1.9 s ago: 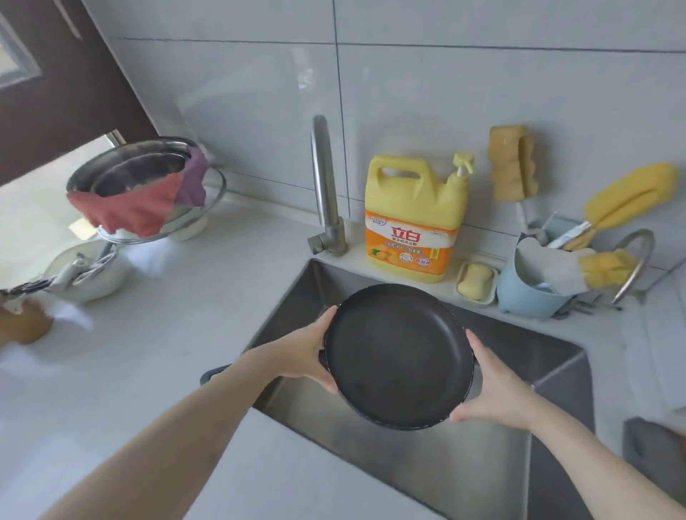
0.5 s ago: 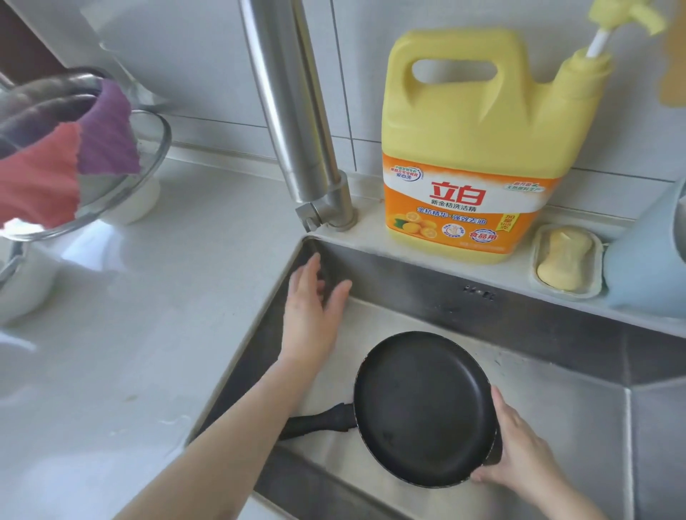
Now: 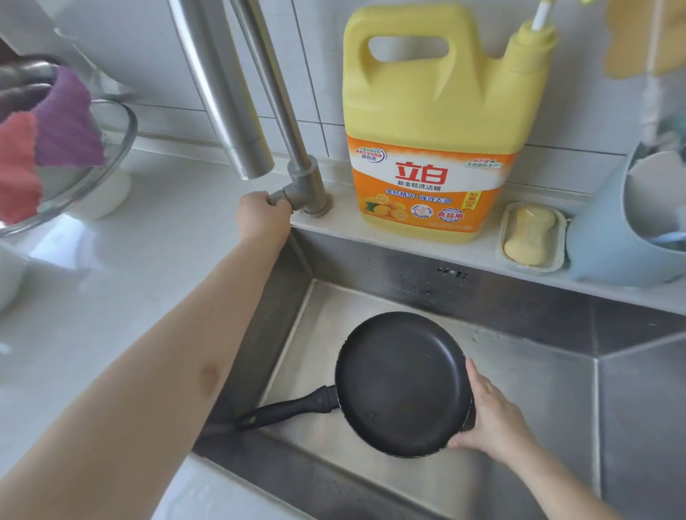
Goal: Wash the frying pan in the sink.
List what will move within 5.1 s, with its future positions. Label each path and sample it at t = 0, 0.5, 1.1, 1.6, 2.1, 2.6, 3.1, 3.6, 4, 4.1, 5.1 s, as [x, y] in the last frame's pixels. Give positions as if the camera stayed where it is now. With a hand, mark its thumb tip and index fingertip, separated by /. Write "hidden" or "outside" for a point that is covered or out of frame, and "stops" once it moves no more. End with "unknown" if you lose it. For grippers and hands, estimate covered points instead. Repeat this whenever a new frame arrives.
black frying pan: [403, 384] [402, 383] [403, 380] [406, 374] [421, 383] [357, 352] [348, 280] [333, 344] [394, 293] [430, 289] outside
left hand: [277, 209]/[271, 211] [275, 205]/[282, 221] [351, 437]/[340, 355] [354, 419]/[339, 331] [337, 426]/[354, 332] [248, 438]/[272, 313] [263, 387]/[221, 224] [228, 418]/[235, 263] [321, 369]/[231, 235] [345, 379]/[246, 254] [448, 320]/[279, 149]
right hand: [440, 444]/[473, 351] [440, 441]/[471, 348] [447, 445]/[468, 348] [453, 443]/[474, 340] [497, 466]/[499, 348] [442, 449]/[466, 293] [442, 407]/[488, 188] [429, 476]/[449, 289] [458, 405]/[558, 235] [495, 391]/[626, 238] unknown

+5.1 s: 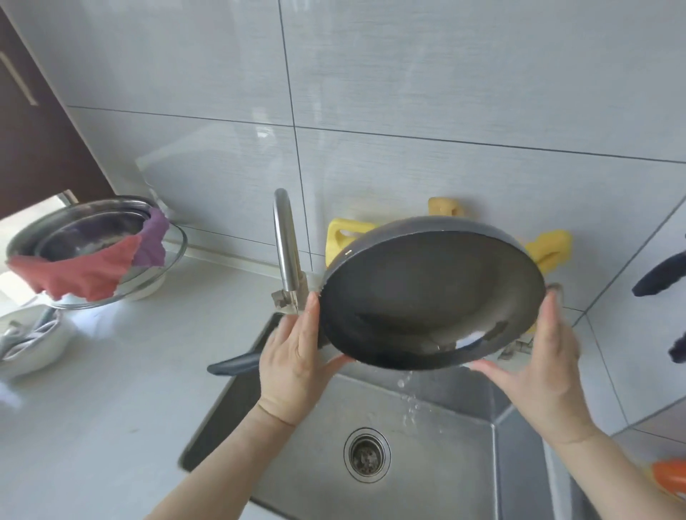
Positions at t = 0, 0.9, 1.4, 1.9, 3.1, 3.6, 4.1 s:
black frying pan: [431, 295] [295, 382] [344, 354] [312, 391] [431, 280] [425, 276] [340, 384]
left hand: [363, 351]/[311, 288] [231, 404]/[253, 319] [298, 418]/[276, 329] [247, 413]/[267, 335] [332, 317]/[280, 274] [341, 331]/[287, 266] [278, 427]/[291, 341]
right hand: [469, 367]/[538, 287] [330, 463]/[352, 374] [394, 410]/[403, 298] [354, 474]/[367, 378] [461, 348]/[541, 291] [462, 353]/[535, 276] [388, 447]/[390, 350]

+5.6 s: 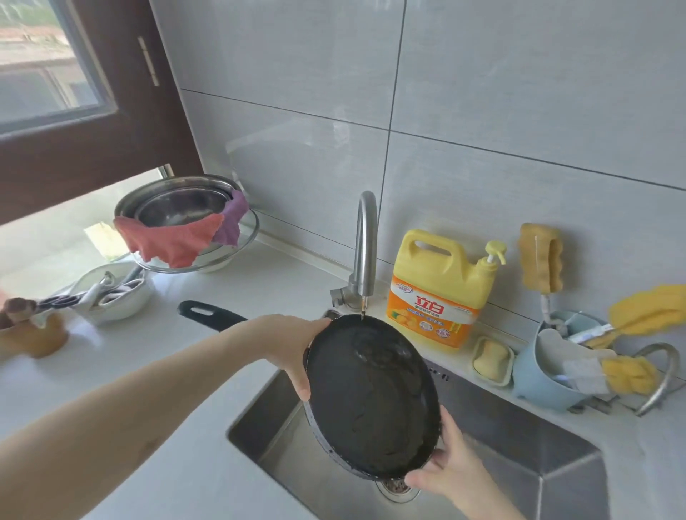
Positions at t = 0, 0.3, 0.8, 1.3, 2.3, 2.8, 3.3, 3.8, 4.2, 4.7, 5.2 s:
black frying pan: [371, 397] [390, 376] [442, 372] [517, 311] [352, 359] [399, 360] [368, 361] [352, 359] [387, 363] [336, 357] [416, 381]
left hand: [311, 395]/[337, 325] [332, 397]/[340, 308] [379, 402]/[351, 321] [391, 331]/[355, 278] [303, 393]/[271, 339] [344, 385]/[321, 330] [316, 389]/[289, 338] [304, 394]/[276, 339] [332, 384]/[305, 333] [292, 389]/[260, 340] [356, 408]/[333, 343]
right hand: [407, 493]/[420, 402] [419, 463]/[463, 367] [482, 446]/[544, 376] [550, 384]/[650, 327] [390, 417]/[422, 342] [427, 400]/[474, 353] [403, 426]/[440, 350] [392, 420]/[425, 346] [423, 440]/[457, 355] [383, 408]/[416, 341] [451, 456]/[505, 382]

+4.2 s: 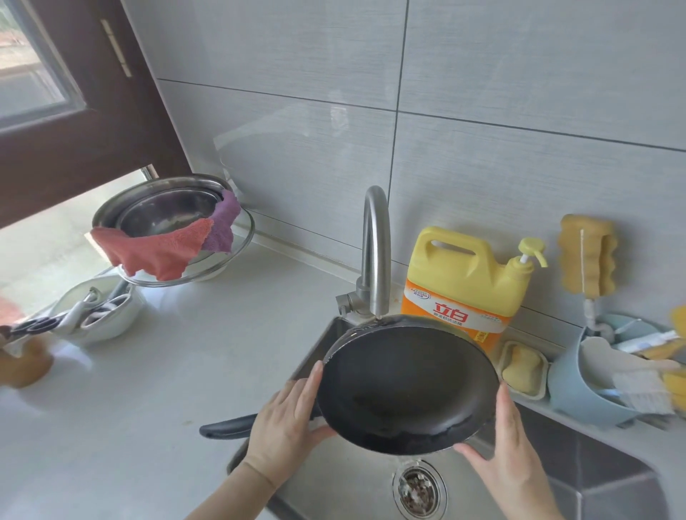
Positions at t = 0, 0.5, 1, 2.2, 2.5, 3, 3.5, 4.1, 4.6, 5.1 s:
black frying pan: [407, 386] [348, 382] [444, 411] [358, 391] [392, 393] [395, 390] [385, 391] [378, 392] [416, 408] [512, 427]
left hand: [344, 414]/[310, 355] [299, 425]/[258, 367] [375, 446]/[343, 370] [304, 434]/[265, 369] [336, 430]/[299, 361] [328, 417]/[291, 350] [327, 430]/[294, 361] [316, 428]/[282, 358] [352, 441]/[318, 365] [416, 449]/[387, 363]
right hand: [452, 471]/[490, 375] [404, 436]/[441, 361] [488, 494]/[555, 412] [407, 481]/[437, 370] [436, 490]/[467, 377] [436, 484]/[470, 373] [430, 488]/[462, 379] [422, 491]/[452, 377] [457, 506]/[502, 398] [580, 510]/[657, 436]

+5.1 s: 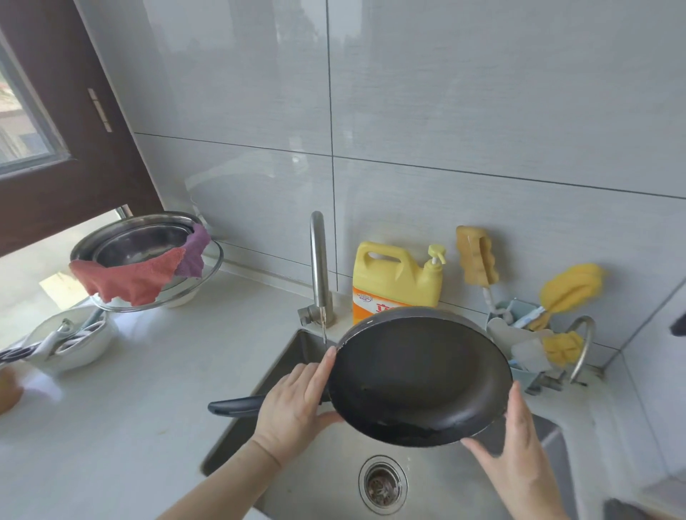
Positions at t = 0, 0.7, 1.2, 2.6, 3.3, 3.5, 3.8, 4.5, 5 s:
black frying pan: [419, 377] [353, 383] [311, 376] [349, 373] [437, 304] [452, 275] [439, 291] [340, 411] [326, 368]
left hand: [353, 407]/[327, 341] [299, 418]/[272, 355] [261, 413]/[230, 357] [298, 404]/[270, 352] [350, 338]/[311, 283] [349, 315]/[301, 268] [354, 340]/[311, 277] [266, 443]/[292, 379] [267, 383]/[284, 301]
right hand: [465, 428]/[514, 370] [396, 460]/[420, 366] [357, 438]/[375, 358] [393, 442]/[418, 357] [497, 351]/[548, 291] [512, 338]/[576, 276] [482, 357]/[556, 283] [391, 457]/[402, 371] [346, 453]/[387, 367]

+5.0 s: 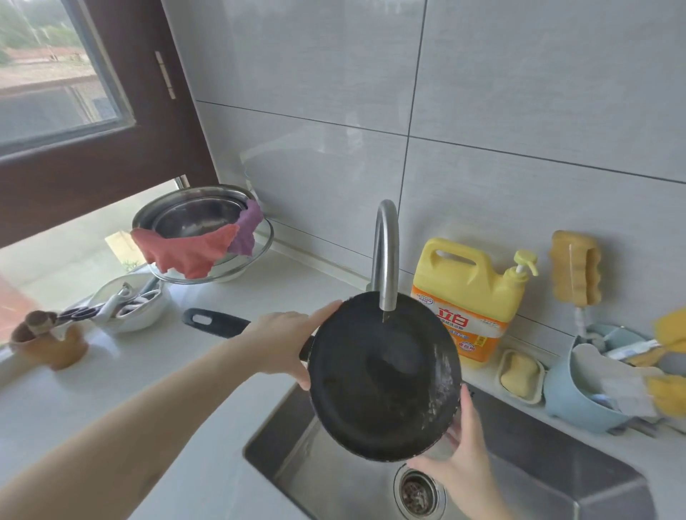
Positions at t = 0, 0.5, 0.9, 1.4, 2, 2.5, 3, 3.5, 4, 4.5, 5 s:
black frying pan: [384, 376] [422, 398] [384, 402] [427, 397] [472, 391] [573, 337] outside [546, 366] [471, 469] [453, 497] [452, 513]
left hand: [319, 384]/[345, 298] [350, 433]/[365, 360] [318, 402]/[346, 323] [361, 429]/[364, 335] [414, 423]/[394, 323] [438, 359]/[413, 294] [465, 292]/[409, 225] [451, 411]/[419, 312] [408, 483]/[421, 386] [395, 501]/[414, 426] outside/[415, 442]
right hand: [400, 473]/[450, 383] [495, 449]/[481, 348] [429, 504]/[448, 399] [492, 478]/[505, 363] [523, 473]/[575, 378] [646, 418]/outside outside [594, 454]/outside outside/[566, 465] outside/[520, 497] outside/[519, 515]

